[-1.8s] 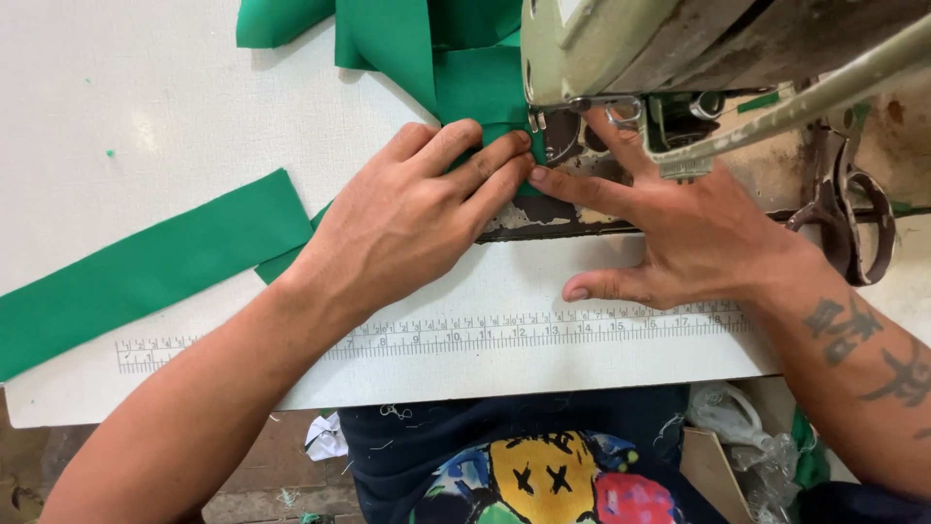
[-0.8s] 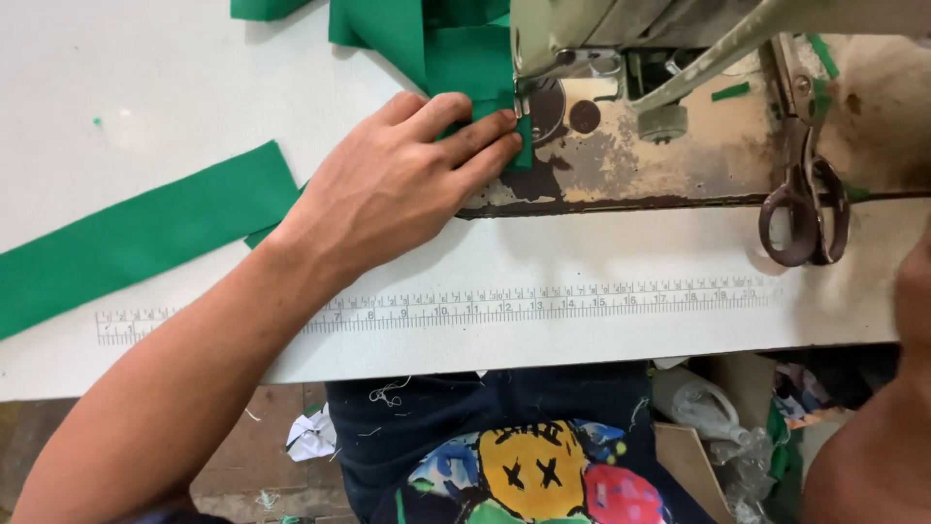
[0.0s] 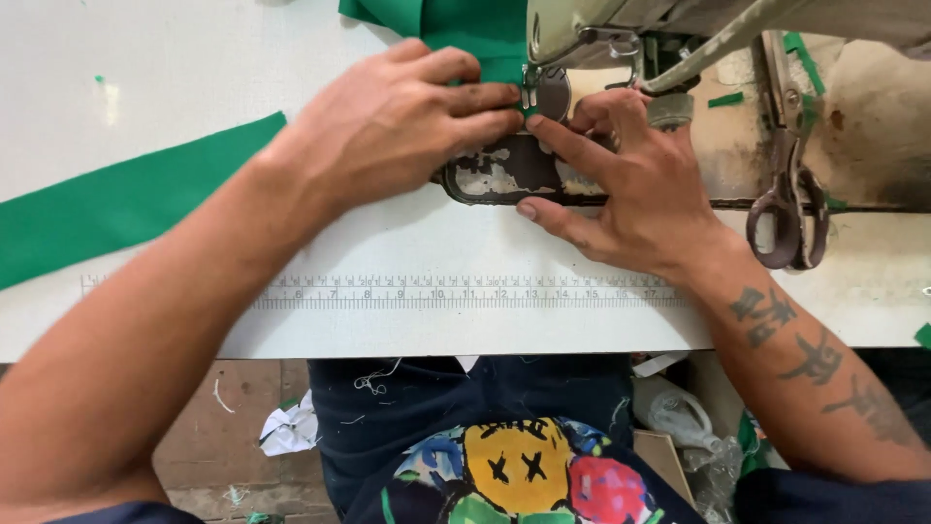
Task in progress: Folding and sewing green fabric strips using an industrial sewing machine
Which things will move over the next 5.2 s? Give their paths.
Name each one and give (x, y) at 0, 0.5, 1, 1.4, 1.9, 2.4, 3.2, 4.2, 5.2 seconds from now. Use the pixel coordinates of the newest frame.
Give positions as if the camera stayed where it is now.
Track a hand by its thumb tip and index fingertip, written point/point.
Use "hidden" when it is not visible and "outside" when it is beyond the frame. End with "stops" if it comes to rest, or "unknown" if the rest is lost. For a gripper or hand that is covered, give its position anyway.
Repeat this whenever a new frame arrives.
green fabric strip: (487, 79) (348, 177) (379, 80) outside (431, 21) hidden hidden hidden hidden
green fabric strip: (124, 201) (124, 201) (124, 201) (87, 212) outside (343, 217) (437, 219) (494, 269) (451, 241)
green fabric strip: hidden hidden hidden hidden (121, 195) (184, 159) stops
left hand: (474, 145)/(518, 114) (467, 117)/(525, 85) (283, 146)/(228, 129) (205, 133)/(213, 150) outside (501, 246)/(517, 226) (615, 242)/(634, 225) (642, 217)/(625, 234) (576, 279)/(595, 263)
right hand: (526, 205)/(533, 120) (907, 237)/(922, 206) (698, 256)/(726, 207) (323, 79)/outside (277, 288)/(239, 148) unknown

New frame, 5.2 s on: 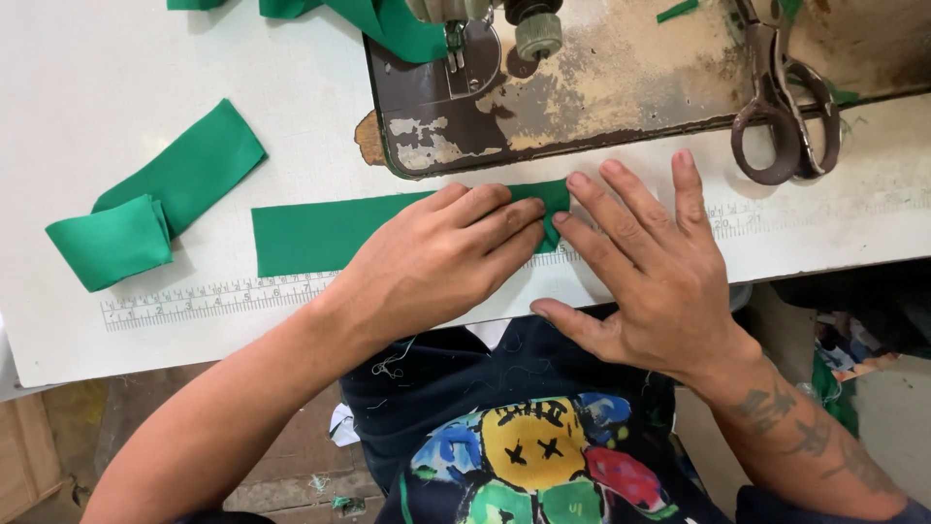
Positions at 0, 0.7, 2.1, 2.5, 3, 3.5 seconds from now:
left hand: (520, 242)/(536, 223) (518, 244)/(546, 215) (515, 257)/(542, 224) (515, 247)/(539, 221) (514, 254)/(545, 224) (505, 262)/(545, 218)
right hand: (528, 302)/(553, 213) (573, 361)/(549, 219) (567, 260)/(555, 197) (559, 246)/(551, 193) (550, 253)/(542, 184) (554, 243)/(548, 192)

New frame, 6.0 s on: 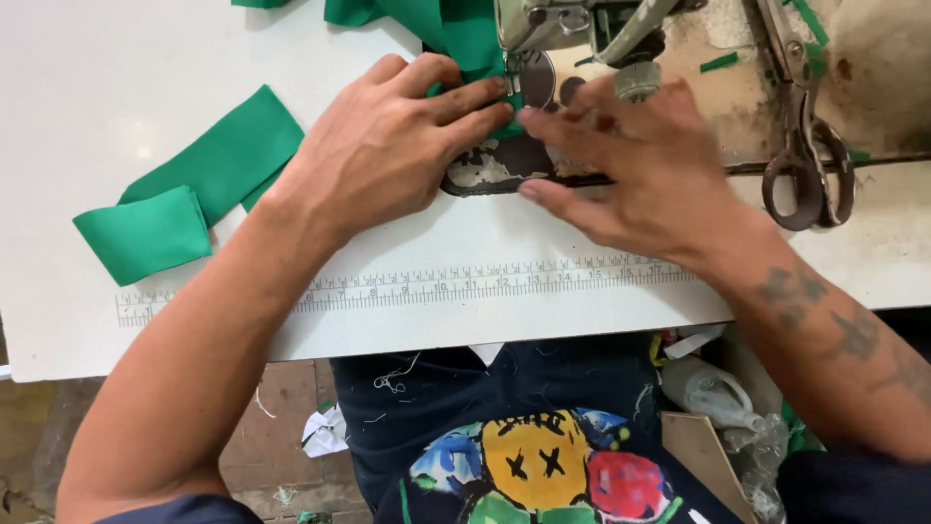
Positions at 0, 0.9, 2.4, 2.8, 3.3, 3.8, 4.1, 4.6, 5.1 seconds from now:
green fabric strip: (444, 95) (451, 27) (416, 21) stops
green fabric strip: hidden hidden (175, 195) (170, 212) outside (93, 124) (426, 241) (454, 254) (467, 266)
green fabric strip: (196, 178) (196, 178) (196, 178) (196, 178) (136, 217) (137, 237) hidden hidden hidden
left hand: (465, 136)/(506, 105) (468, 128)/(510, 77) (165, 173)/(167, 196) (165, 169)/(159, 202) outside (21, 200)/(56, 159) (550, 323)/(538, 202) (586, 213)/(608, 198) (574, 182)/(569, 200)
right hand: (534, 195)/(532, 116) (911, 157)/outside (245, 192)/(194, 110) (248, 312)/(160, 157) (246, 294)/(232, 182) (375, 236)/(362, 117) (651, 241)/(678, 217) (595, 249)/(661, 209) (595, 248)/(599, 250)

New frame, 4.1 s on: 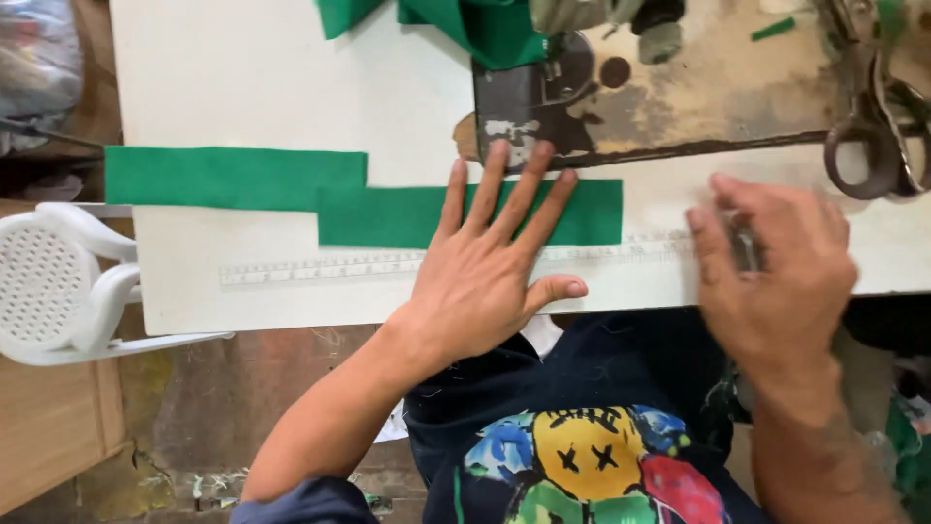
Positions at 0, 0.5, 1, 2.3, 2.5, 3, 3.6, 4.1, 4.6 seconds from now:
green fabric strip: (468, 214) (494, 225) (506, 235) (430, 122) (430, 117) (432, 117) (432, 121) (434, 124) (501, 99)
left hand: (588, 292)/(574, 174) (622, 184)/(645, 168) (609, 152)/(603, 169) (519, 156)/(546, 121) (518, 149)/(544, 120) (528, 140)/(551, 107) (513, 141)/(534, 116) (518, 146)/(553, 112) (509, 125)/(545, 94)
right hand: (692, 209)/(720, 184) (631, 218)/(701, 175) (631, 216)/(634, 217) (575, 266)/(557, 114) (578, 269)/(554, 121) (588, 252)/(557, 133) (595, 158)/(559, 132) (579, 163)/(593, 92) (586, 161)/(559, 112)

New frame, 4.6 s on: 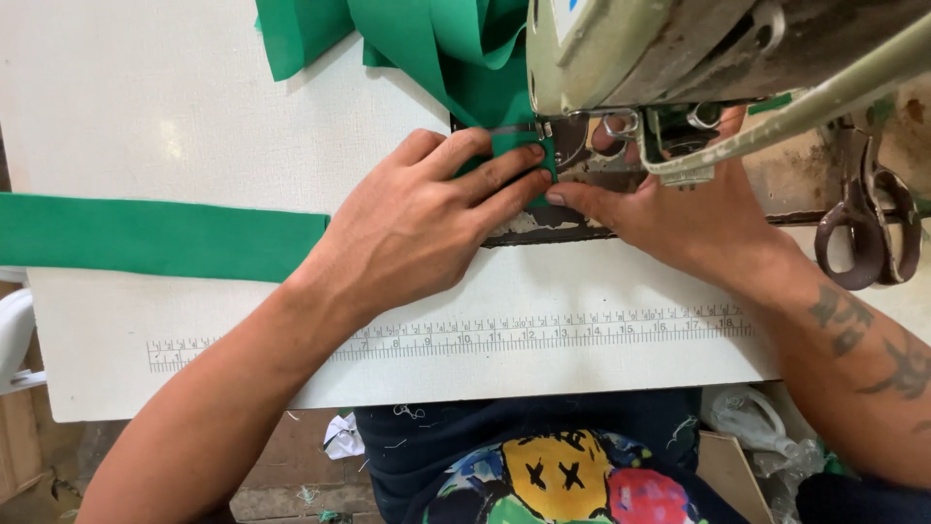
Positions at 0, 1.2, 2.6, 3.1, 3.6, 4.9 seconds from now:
green fabric strip: (487, 157) (496, 150) (493, 141) (491, 148) (439, 120) (471, 93)
left hand: (501, 201)/(542, 170) (498, 196)/(533, 172) (496, 205)/(535, 165) (501, 211)/(534, 169) (504, 199)/(529, 161) (470, 202)/(472, 149)
right hand: (572, 214)/(549, 171) (590, 209)/(560, 180) unknown

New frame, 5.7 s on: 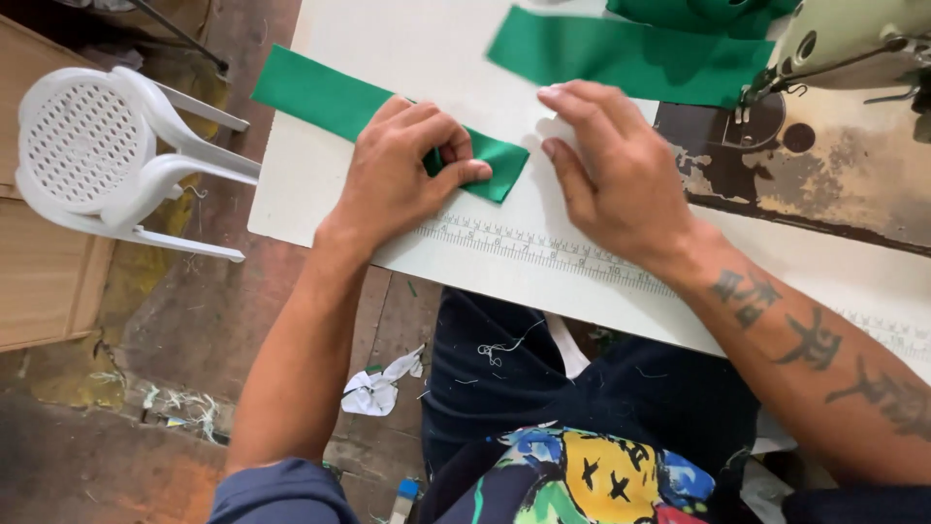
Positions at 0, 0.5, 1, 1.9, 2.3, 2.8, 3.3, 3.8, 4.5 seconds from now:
green fabric strip: (371, 116) (370, 118) outside (658, 265) (651, 275) (595, 183) (609, 145) (589, 142) (598, 140)
green fabric strip: hidden hidden (452, 122) (433, 107) stops
left hand: (494, 172)/(455, 165) (466, 136)/(452, 159) outside (776, 241)/(809, 237) (803, 238)/(781, 243) (654, 172)/(776, 194) (716, 146)/(787, 155) (688, 184)/(732, 169) (705, 187)/(749, 170)
right hand: (551, 139)/(547, 91) (502, 263)/(494, 179) (572, 274)/(580, 164) (775, 275)/(903, 235) (781, 287)/(810, 272) (835, 231)/(843, 207) (758, 194)/(770, 171) (739, 194)/(759, 145) (788, 164)/(801, 176)

